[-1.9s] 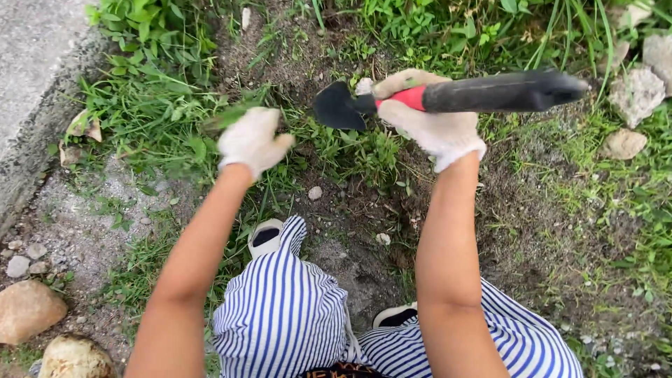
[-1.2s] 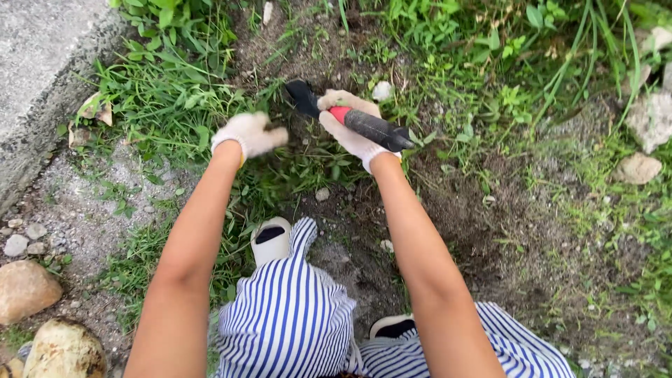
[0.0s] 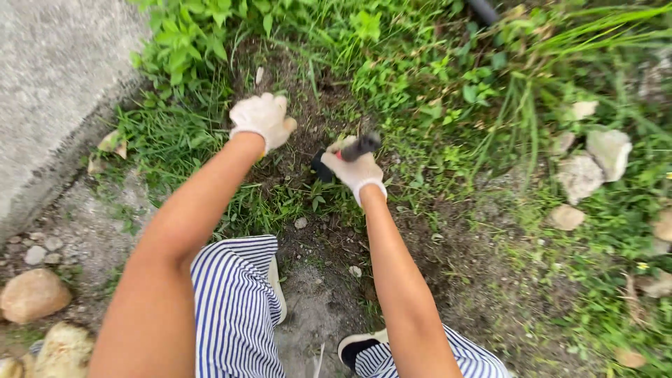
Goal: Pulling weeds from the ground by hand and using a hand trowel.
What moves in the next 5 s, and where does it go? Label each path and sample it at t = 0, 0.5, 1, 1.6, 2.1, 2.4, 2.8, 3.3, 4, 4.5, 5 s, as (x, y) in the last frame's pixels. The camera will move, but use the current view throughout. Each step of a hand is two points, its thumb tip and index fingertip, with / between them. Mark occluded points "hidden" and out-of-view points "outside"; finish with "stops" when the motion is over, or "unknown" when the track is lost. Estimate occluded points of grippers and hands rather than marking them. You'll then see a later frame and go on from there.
hand trowel with red and black handle: (342, 156) (600, 205) hidden hidden hidden hidden hidden hidden hidden hidden hidden
left hand: (290, 123)/(273, 116) outside unknown
right hand: (331, 150)/(333, 155) outside/(603, 174) unknown

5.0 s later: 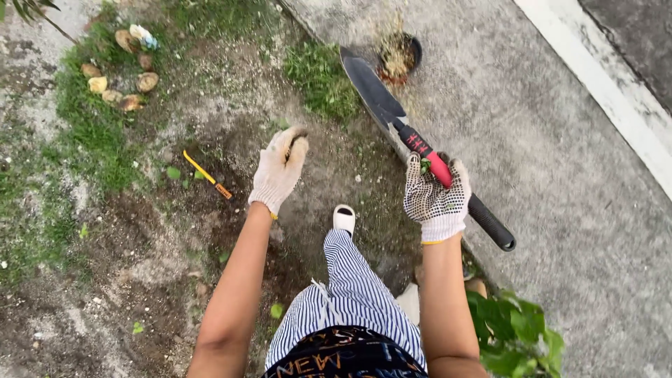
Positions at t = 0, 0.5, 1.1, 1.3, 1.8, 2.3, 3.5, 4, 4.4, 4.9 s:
hand trowel with red and black handle: (430, 156) (359, 23) outside outside outside outside outside outside outside outside
small bunch of green weed sprigs: (424, 165) (356, 33) outside outside outside outside outside outside outside outside
left hand: (303, 137)/(303, 126) (214, 23)/(218, 22) outside outside outside outside outside outside outside outside
right hand: (461, 157)/(447, 152) (386, 17)/(375, 21) outside outside outside outside outside outside outside outside

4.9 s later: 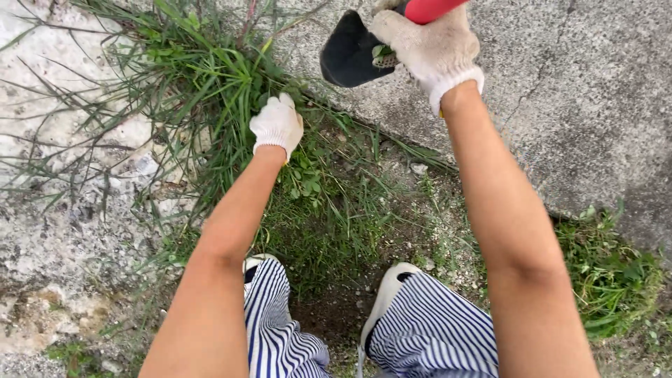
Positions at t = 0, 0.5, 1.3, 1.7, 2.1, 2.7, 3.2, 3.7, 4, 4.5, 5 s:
hand trowel with red and black handle: (416, 15) (341, 36) (356, 51) (386, 74) (341, 86) (334, 70) (353, 79) (353, 75) (315, 90) (323, 78) (318, 97)
small bunch of green weed sprigs: (381, 51) (320, 74) (325, 81) (349, 94) (334, 97) (310, 101) (325, 110) (325, 105) (314, 106) (299, 107) (297, 128)
left hand: (297, 117)/(279, 107) (292, 115)/(280, 110) (293, 140)/(265, 94) (287, 111)/(281, 101) (278, 128)/(268, 122) (260, 149)/(250, 137) (293, 141)/(276, 128) (279, 133)/(273, 130) (278, 131)/(273, 126) (269, 132)/(263, 120) (252, 133)/(245, 135)
right hand: (374, 33)/(386, 20) (314, 49)/(321, 43) (322, 59)/(328, 51) (347, 81)/(351, 66) (314, 84)/(319, 76) (302, 80)/(308, 70) (317, 87)/(321, 78) (317, 82)/(320, 74) (294, 88)/(297, 86) (291, 78)/(299, 75) (288, 96)/(295, 93)

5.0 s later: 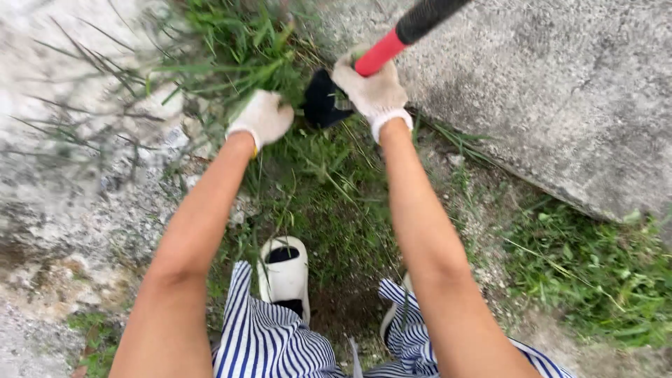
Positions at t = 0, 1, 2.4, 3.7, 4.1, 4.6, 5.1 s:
hand trowel with red and black handle: (368, 65) (454, 6) (327, 19) outside (448, 22) (384, 64) (407, 94)
small bunch of green weed sprigs: (341, 99) (388, 22) hidden outside (397, 56) (343, 87) (366, 114)
left hand: (285, 104)/(276, 107) (268, 67)/(260, 44) (291, 87)/(242, 63) (267, 90)/(247, 83) (227, 96)/(222, 83) (260, 113)/(232, 83) (293, 115)/(255, 64)
right hand: (335, 62)/(343, 60) outside (296, 17)/(307, 6) outside (400, 17)/(412, 12) (345, 66)/(355, 57) (371, 92)/(380, 83)

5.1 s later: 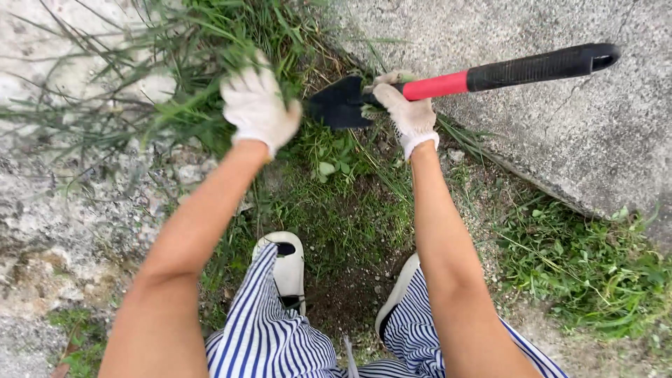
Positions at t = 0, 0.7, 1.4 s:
hand trowel with red and black handle: (414, 90) (427, 95) (507, 112)
left hand: (294, 110)/(255, 56) (319, 134)/(313, 130) (316, 143)/(307, 141)
right hand: (376, 88)/(386, 78) (389, 113)/(392, 98) (454, 117)/(462, 104)

